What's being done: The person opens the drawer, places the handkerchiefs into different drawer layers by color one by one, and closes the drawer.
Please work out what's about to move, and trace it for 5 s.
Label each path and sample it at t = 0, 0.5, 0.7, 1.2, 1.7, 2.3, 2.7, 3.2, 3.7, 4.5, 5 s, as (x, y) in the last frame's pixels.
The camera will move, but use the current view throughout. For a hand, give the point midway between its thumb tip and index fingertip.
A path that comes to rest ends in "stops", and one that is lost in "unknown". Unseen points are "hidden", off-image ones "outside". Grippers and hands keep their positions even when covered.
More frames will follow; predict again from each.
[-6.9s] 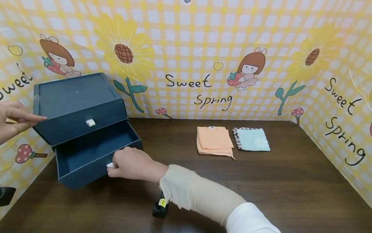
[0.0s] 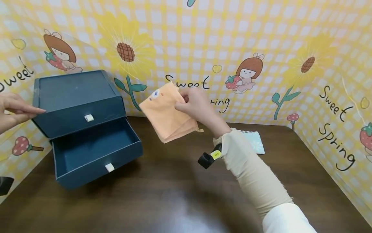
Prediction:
folded orange handkerchief: (168, 113) (143, 107) (135, 108) (118, 106) (89, 125) (88, 135) (90, 138) (98, 141) (96, 146) (93, 150) (92, 150)
right hand: (177, 105) (156, 98) (148, 99) (129, 100) (104, 115) (102, 126) (107, 130) (112, 136) (109, 139) stops

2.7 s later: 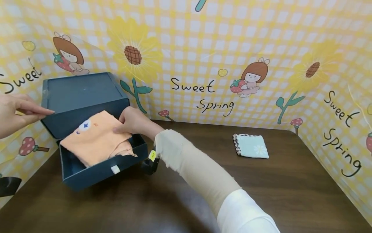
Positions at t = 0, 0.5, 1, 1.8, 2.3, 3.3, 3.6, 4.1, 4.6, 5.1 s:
dark blue drawer with white handle: (101, 168) (101, 168) (101, 168) (101, 168) (101, 168) (101, 168) (101, 168) (101, 168) (101, 168) (110, 165)
folded orange handkerchief: (98, 139) (107, 142) (106, 147) (106, 150) (110, 146) stops
right hand: (114, 131) (118, 137) (115, 140) (114, 139) (115, 138) (125, 147) (121, 157) (121, 168) (113, 173) (112, 174)

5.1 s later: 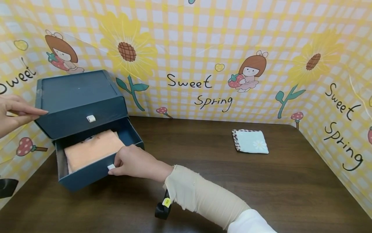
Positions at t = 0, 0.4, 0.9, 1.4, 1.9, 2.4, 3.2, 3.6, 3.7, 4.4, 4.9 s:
dark blue drawer with white handle: (99, 166) (98, 166) (98, 163) (95, 159) (94, 155) (93, 151) (90, 147) (90, 145) (89, 145) (89, 141) (89, 139)
right hand: (108, 173) (109, 172) (109, 168) (110, 162) (109, 156) (107, 153) (104, 150) (104, 148) (103, 147) (102, 144) (103, 141)

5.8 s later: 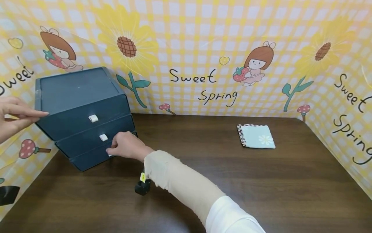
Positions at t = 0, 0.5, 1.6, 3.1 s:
dark blue drawer with white handle: (98, 157) (98, 157) (96, 157) (104, 165)
right hand: (107, 153) (108, 159) (111, 160) (116, 171)

